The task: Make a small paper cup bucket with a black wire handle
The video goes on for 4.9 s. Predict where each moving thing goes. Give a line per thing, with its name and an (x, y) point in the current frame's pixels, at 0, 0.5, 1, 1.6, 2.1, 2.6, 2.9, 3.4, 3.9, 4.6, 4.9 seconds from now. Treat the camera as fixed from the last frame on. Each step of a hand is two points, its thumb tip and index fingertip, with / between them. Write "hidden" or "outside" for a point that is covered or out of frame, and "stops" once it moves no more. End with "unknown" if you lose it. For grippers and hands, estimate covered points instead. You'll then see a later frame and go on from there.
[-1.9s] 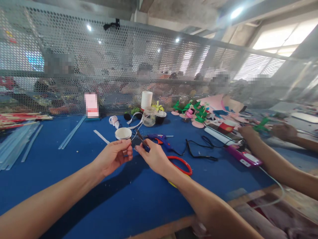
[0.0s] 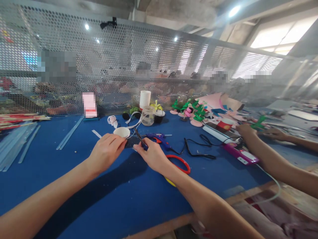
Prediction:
dark-handled pliers: (142, 141) (143, 141) (142, 141) (141, 142) (142, 141) (142, 145) (137, 149) (137, 146) stops
thin metal wire: (130, 137) (131, 137) (130, 137) (130, 138) (132, 134) (131, 132) (124, 134) (109, 163) (109, 166) (124, 141) (125, 141)
left hand: (125, 141)/(125, 142) (129, 140)/(127, 147) (126, 142)/(124, 142) (127, 143)/(124, 143) (127, 140)/(126, 140) (121, 139)/(131, 137) (120, 138)/(127, 138) (124, 141)/(126, 144) (127, 144)/(127, 146) stops
right hand: (135, 145)/(140, 149) (136, 144)/(140, 148) (135, 145)/(139, 149) (135, 146)/(139, 150) (134, 145)/(139, 150) (131, 148)/(138, 153) (129, 154)/(131, 164) (128, 154)/(131, 149) (129, 152)/(133, 149) (128, 153)/(132, 150) (129, 152)/(132, 152)

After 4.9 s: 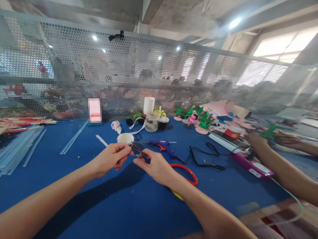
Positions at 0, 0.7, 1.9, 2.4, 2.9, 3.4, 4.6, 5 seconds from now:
thin metal wire: (130, 147) (131, 147) (131, 147) (130, 148) (115, 164) (130, 146) stops
left hand: (134, 146)/(132, 155) (133, 147)/(130, 156) (133, 151)/(131, 152) (135, 149)/(128, 153) (134, 148)/(130, 152) (133, 147)/(128, 153) (130, 145)/(129, 152) (129, 144)/(127, 150)

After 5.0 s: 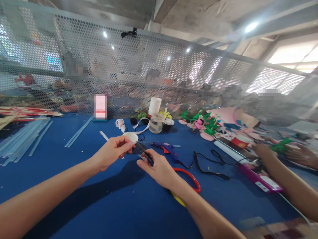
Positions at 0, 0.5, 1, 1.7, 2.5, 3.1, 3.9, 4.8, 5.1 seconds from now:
thin metal wire: (134, 143) (134, 145) (133, 146) (134, 146) (135, 146) (135, 145) (136, 145) (135, 146) (129, 152)
left hand: (135, 143)/(132, 149) (134, 144)/(133, 149) (134, 146)/(131, 152) (136, 147)/(132, 153) (136, 147)/(133, 153) (135, 147)/(133, 150) (137, 151)/(134, 150) (136, 151)/(134, 150) (133, 148)/(134, 151)

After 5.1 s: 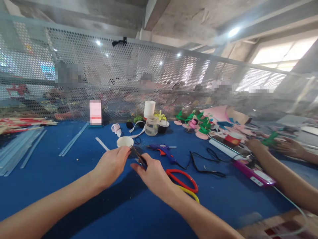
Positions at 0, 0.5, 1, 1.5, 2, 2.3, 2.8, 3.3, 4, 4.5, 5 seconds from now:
dark-handled pliers: (140, 158) (142, 160) (141, 157) (143, 160) (142, 159) (142, 156) (141, 159) (140, 159) (140, 157) (120, 184) (117, 184)
thin metal wire: (124, 157) (111, 171) (130, 150) (116, 171) (115, 171) (129, 148) (130, 151) (115, 170) (126, 147) (113, 132) (125, 136)
left hand: (128, 152)/(129, 155) (132, 158)/(129, 164) (133, 154)/(131, 157) (134, 156)/(132, 162) (132, 152)/(130, 158) (131, 148)/(130, 154) (134, 153)/(130, 159) (133, 153)/(132, 157) (128, 145)/(128, 147) (117, 133)/(114, 135) (127, 137)/(126, 138)
right hand: (132, 164)/(137, 164) (134, 165)/(138, 163) (136, 161)/(140, 162) (134, 165)/(138, 164) (131, 169)/(136, 162) (132, 166)/(138, 159) (132, 165)/(138, 163) (131, 166)/(137, 167) (131, 165)/(137, 159) (114, 205)/(121, 172) (106, 206)/(117, 171)

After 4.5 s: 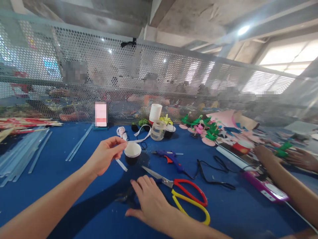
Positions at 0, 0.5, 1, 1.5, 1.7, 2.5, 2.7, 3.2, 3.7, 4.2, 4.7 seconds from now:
dark-handled pliers: (129, 195) (126, 195) (143, 131) (135, 119) (138, 117) (128, 132) (131, 124) (136, 124) (132, 136) (132, 138) (132, 142)
thin metal wire: (125, 142) (138, 148) hidden hidden hidden hidden hidden hidden hidden hidden (121, 203)
curled white ribbon: (145, 130) (145, 130) (145, 130) (138, 135) (143, 133) (109, 120) (110, 126) (107, 131) stops
black cord loop: (143, 145) (143, 145) (143, 145) (143, 145) (143, 145) (143, 145) (143, 145) (139, 142) (117, 127) (118, 131) (121, 140)
left hand: (129, 144)/(125, 145) (140, 150)/(138, 149) (126, 136)/(125, 134) (134, 135)/(133, 136) (145, 133)/(145, 132) (102, 121)/(102, 122) (117, 129)/(117, 128) (132, 131)/(132, 130) (114, 121)/(112, 121) (136, 143)/(132, 151) (152, 173)/(141, 193)
right hand: (124, 217)/(130, 181) (117, 219)/(126, 180) (136, 130)/(139, 131) (127, 116)/(132, 120) (131, 115)/(135, 119) (123, 136)/(128, 131) (125, 123)/(129, 126) (130, 122)/(134, 125) (127, 141)/(129, 133) (123, 136)/(123, 136) (132, 166)/(134, 169)

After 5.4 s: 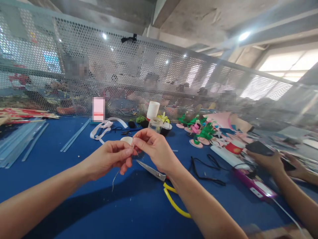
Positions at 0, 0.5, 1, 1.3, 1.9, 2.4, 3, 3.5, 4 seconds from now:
thin metal wire: (118, 172) (132, 148) (132, 147) (131, 147) (120, 162) (125, 156) (128, 152) (136, 141) (138, 140)
left hand: (134, 150)/(134, 156) (134, 150)/(131, 159) (132, 150)/(131, 160) (133, 151)/(132, 159) (132, 146)/(133, 156) (132, 149)/(136, 156) (134, 153)/(135, 164) (132, 150)/(134, 160) (134, 156)/(134, 162)
right hand: (133, 139)/(134, 140) (132, 139)/(134, 144) (132, 140)/(134, 144) (132, 140)/(134, 144) (131, 141)/(133, 147) (132, 141)/(132, 144) (129, 145)/(131, 146) (132, 141)/(132, 145) (133, 141)/(134, 143)

